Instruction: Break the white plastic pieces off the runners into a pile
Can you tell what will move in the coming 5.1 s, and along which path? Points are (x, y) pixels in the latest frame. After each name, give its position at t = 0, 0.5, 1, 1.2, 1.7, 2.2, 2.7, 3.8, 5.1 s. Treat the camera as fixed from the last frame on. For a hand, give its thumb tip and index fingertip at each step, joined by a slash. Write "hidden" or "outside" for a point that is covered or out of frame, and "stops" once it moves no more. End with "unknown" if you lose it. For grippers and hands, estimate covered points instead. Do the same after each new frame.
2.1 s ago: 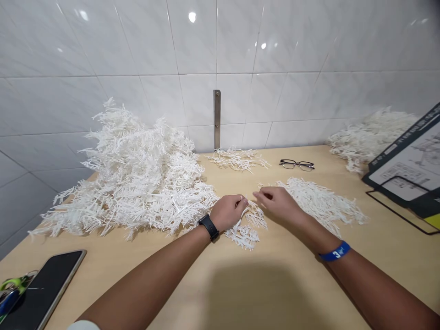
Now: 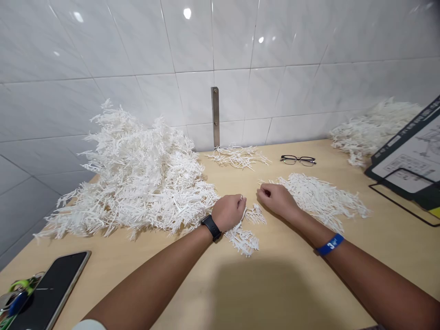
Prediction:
white plastic runner with small pieces: (244, 229) (244, 223) (244, 220) (244, 220) (243, 219) (244, 220) (245, 225) stops
left hand: (245, 198)/(241, 210) (239, 192)/(242, 196) (236, 195)/(240, 197) (237, 194)/(240, 195) (235, 197)/(243, 195) (248, 199)/(245, 201) (245, 200)/(242, 210) stops
right hand: (260, 190)/(266, 198) (265, 188)/(258, 186) (268, 190)/(260, 192) (264, 191)/(253, 192) (248, 198)/(245, 195) (251, 196)/(250, 201) (255, 197)/(258, 204) (259, 187)/(268, 199) (252, 196)/(254, 199)

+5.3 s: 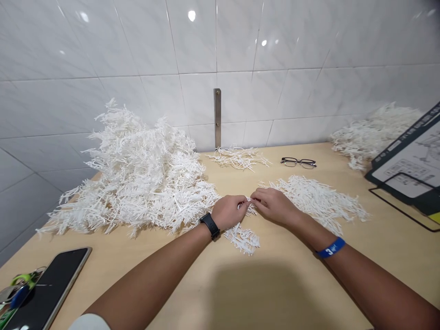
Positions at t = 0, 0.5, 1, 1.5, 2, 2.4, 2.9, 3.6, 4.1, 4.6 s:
right hand: (253, 200)/(253, 204) (264, 192)/(267, 200) (260, 191)/(263, 199) (256, 199)/(260, 206) (255, 196)/(258, 204) (266, 189)/(268, 195) (265, 185)/(267, 195) (258, 196)/(261, 204) (260, 194)/(260, 199) (268, 189)/(269, 194)

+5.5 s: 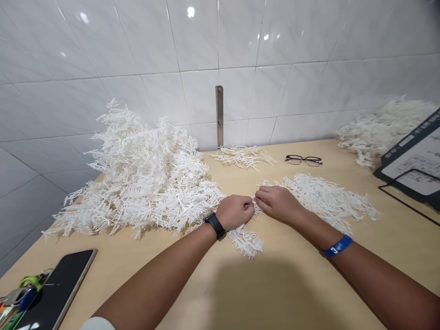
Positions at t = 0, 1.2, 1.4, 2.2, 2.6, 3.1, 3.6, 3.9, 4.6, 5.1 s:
left hand: (250, 205)/(248, 213) (254, 203)/(252, 212) (257, 204)/(251, 212) (253, 198)/(250, 204) (254, 199)/(252, 204) (256, 203)/(246, 213) stops
right hand: (258, 197)/(262, 204) (261, 195)/(258, 196) (258, 198)/(259, 204) (278, 181)/(277, 182) (259, 196)/(255, 198) (260, 198)/(256, 202) (261, 200)/(266, 208) (260, 199)/(268, 207) (267, 187)/(272, 195) (260, 201)/(260, 208)

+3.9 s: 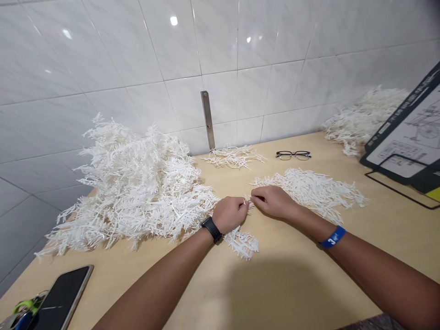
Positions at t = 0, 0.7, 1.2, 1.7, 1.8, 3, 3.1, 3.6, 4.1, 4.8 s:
right hand: (253, 197)/(261, 205) (259, 185)/(265, 193) (253, 199)/(254, 207) (256, 201)/(262, 208) (261, 193)/(265, 200) (255, 198)/(260, 204) (255, 199)/(259, 205) (254, 193)/(255, 197) (257, 185)/(261, 195) (253, 201)/(258, 209)

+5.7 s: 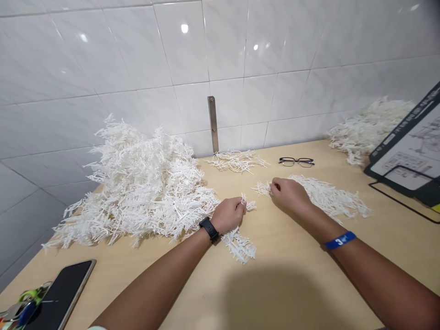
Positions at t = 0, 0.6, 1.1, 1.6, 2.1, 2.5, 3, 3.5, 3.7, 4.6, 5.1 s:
white plastic runner with small pieces: (239, 234) (240, 233) (239, 234) (241, 233) (240, 234) (240, 237) (239, 234) (241, 234) (242, 228) (246, 222) (251, 218)
left hand: (244, 203)/(243, 215) (245, 201)/(244, 212) (247, 205)/(245, 216) (245, 201)/(244, 212) (246, 203)/(245, 214) (245, 203)/(244, 214) (245, 200)/(244, 212) (246, 202)/(245, 214) (243, 200)/(246, 202) (240, 199)/(238, 179) (244, 199)/(246, 204)
right hand: (272, 185)/(275, 192) (253, 203)/(251, 207) (264, 192)/(268, 199) (273, 184)/(268, 187) (254, 204)/(259, 212) (276, 183)/(279, 190) (252, 205)/(258, 211) (274, 178)/(279, 188) (277, 178)/(289, 187) (246, 222)/(249, 219) (259, 221)/(254, 216)

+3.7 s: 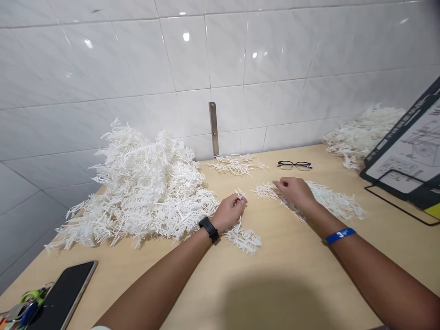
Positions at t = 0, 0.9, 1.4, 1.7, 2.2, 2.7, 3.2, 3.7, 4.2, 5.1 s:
white plastic runner with small pieces: (243, 230) (246, 224) (251, 220) (250, 217) (251, 209) (251, 213) (250, 220) (253, 224) (250, 217) (254, 214)
left hand: (243, 202)/(246, 205) (241, 201)/(239, 182) (244, 202)/(246, 207) (245, 202)/(246, 207) (251, 207)/(251, 207) (255, 211)/(248, 217) (251, 222)/(248, 226) (252, 226)/(254, 230) (250, 221)/(245, 225) (252, 227)/(251, 226)
right hand: (276, 181)/(288, 190) (247, 224)/(250, 221) (259, 223)/(254, 218) (258, 221)/(262, 220) (250, 208)/(257, 213) (250, 210)/(257, 218) (250, 221)/(263, 227) (258, 229)/(274, 229) (252, 222)/(258, 222) (255, 228)/(267, 234)

